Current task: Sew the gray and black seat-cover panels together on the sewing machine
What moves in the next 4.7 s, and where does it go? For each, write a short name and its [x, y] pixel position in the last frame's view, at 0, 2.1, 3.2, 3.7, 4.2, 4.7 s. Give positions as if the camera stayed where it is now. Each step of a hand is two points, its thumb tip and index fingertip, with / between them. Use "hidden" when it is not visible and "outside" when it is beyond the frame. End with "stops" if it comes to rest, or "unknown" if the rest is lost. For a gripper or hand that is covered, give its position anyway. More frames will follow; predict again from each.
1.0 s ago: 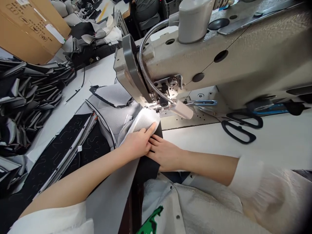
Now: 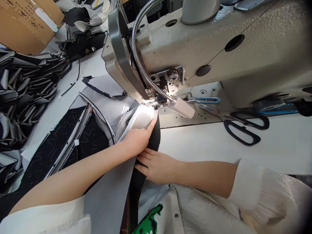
gray and black quilted seat cover: [110, 140] [116, 135] [115, 154] [106, 147] [108, 136] [106, 123]
left hand: [144, 136]/[153, 118] [153, 134]/[155, 114] [141, 190]/[147, 168] [133, 183]/[146, 157] [140, 155]/[153, 140] [138, 136]/[153, 124]
right hand: [142, 173]/[136, 163] [148, 181]/[144, 187] [156, 176]/[148, 174] [155, 179]/[149, 173] [158, 173]/[150, 165] [161, 163]/[153, 156]

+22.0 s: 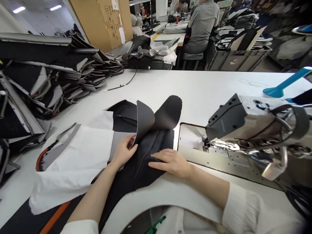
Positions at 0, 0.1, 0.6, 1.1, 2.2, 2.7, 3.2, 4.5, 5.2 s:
black seat cover with orange stripe and white lining: [105, 156] [108, 152] [111, 165] [120, 171] [136, 161] [157, 168] [161, 169] [162, 174] [162, 166]
left hand: [136, 144]/[137, 135] [137, 143]/[140, 134] [131, 142]/[138, 143] [169, 179]/[165, 165] [174, 162]/[182, 143] [202, 168]/[203, 152] [195, 157]/[202, 150] [203, 179]/[200, 166] [203, 164]/[202, 155]
right hand: [162, 163]/[150, 162] [164, 161]/[152, 159] [165, 179]/[156, 174] unknown

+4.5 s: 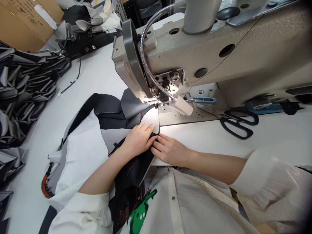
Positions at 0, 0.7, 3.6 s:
black seat cover with orange stripe and white lining: [107, 146] [107, 140] [112, 147]
left hand: [154, 135]/[154, 125] [156, 123]/[156, 115] [109, 122]/[111, 114]
right hand: [155, 149]/[153, 147] [158, 139]/[155, 137] [149, 132]/[142, 124]

